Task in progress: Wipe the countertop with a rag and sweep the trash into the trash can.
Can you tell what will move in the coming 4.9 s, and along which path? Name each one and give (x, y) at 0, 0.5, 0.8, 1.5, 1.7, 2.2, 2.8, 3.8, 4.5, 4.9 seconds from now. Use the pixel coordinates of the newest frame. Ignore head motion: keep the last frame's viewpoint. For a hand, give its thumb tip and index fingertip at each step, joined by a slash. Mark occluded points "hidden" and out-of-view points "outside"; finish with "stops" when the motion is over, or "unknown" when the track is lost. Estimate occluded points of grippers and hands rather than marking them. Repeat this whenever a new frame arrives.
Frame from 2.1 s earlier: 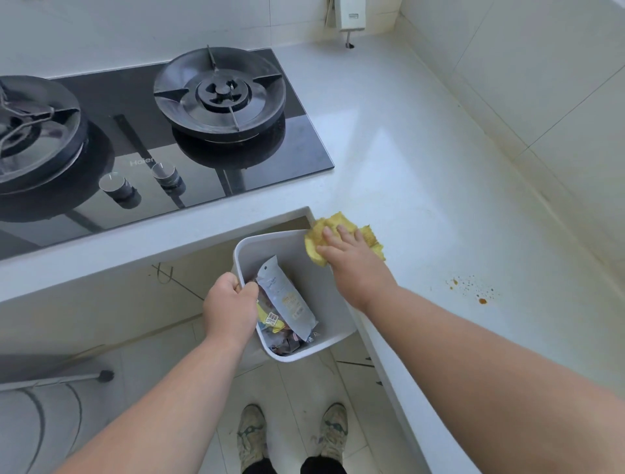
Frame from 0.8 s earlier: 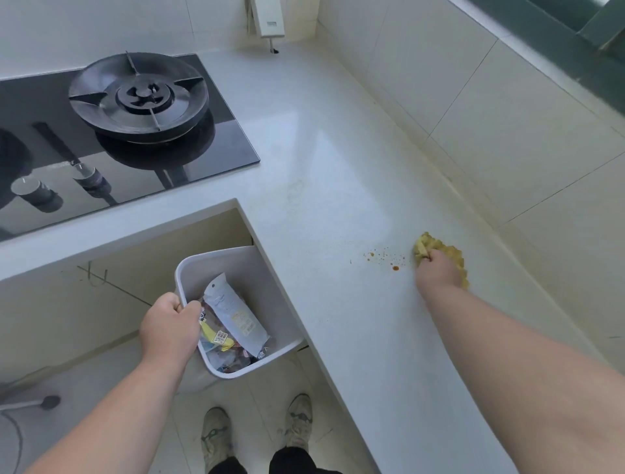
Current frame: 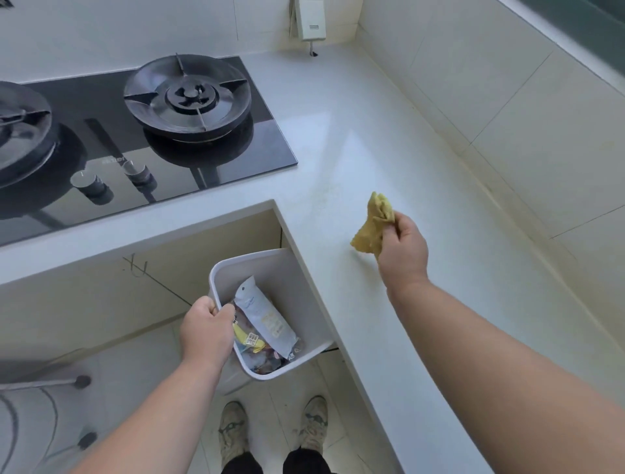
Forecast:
yellow rag: (375, 225) (291, 279) (303, 280) (404, 407) outside outside hidden hidden hidden hidden
white plastic trash can: (270, 313) (259, 302) (256, 303) (254, 385) (274, 449) outside hidden hidden hidden outside
left hand: (225, 313)/(215, 318) (227, 300)/(214, 305) (208, 299)/(195, 304) (205, 351)/(194, 350) (230, 404)/(218, 404) outside outside unknown
right hand: (389, 225)/(379, 214) (288, 289)/(273, 282) (322, 273)/(308, 263) (438, 431)/(434, 401) outside outside unknown

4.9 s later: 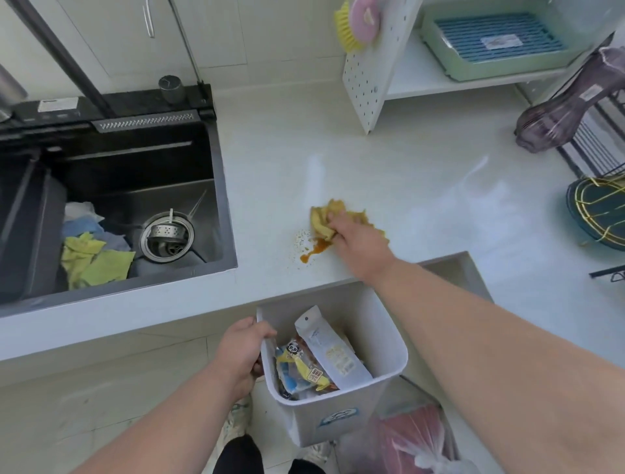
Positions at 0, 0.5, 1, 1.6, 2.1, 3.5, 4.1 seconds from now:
yellow rag: (337, 219) (296, 300) (308, 204) (302, 277) (376, 181) (382, 336) (401, 375)
white plastic trash can: (330, 352) (321, 367) (319, 357) (316, 365) (314, 359) (315, 370) (351, 342)
left hand: (272, 336)/(265, 335) (263, 339)/(257, 337) (260, 340)/(254, 336) (257, 340)/(252, 337) (254, 340)/(253, 336) (270, 363)/(265, 360) (330, 341)/(329, 338)
right hand: (340, 237)/(329, 224) (314, 296)/(301, 302) (319, 217)/(302, 212) (321, 259)/(297, 259) (374, 197)/(377, 186) (410, 341)/(392, 318) (419, 378)/(405, 362)

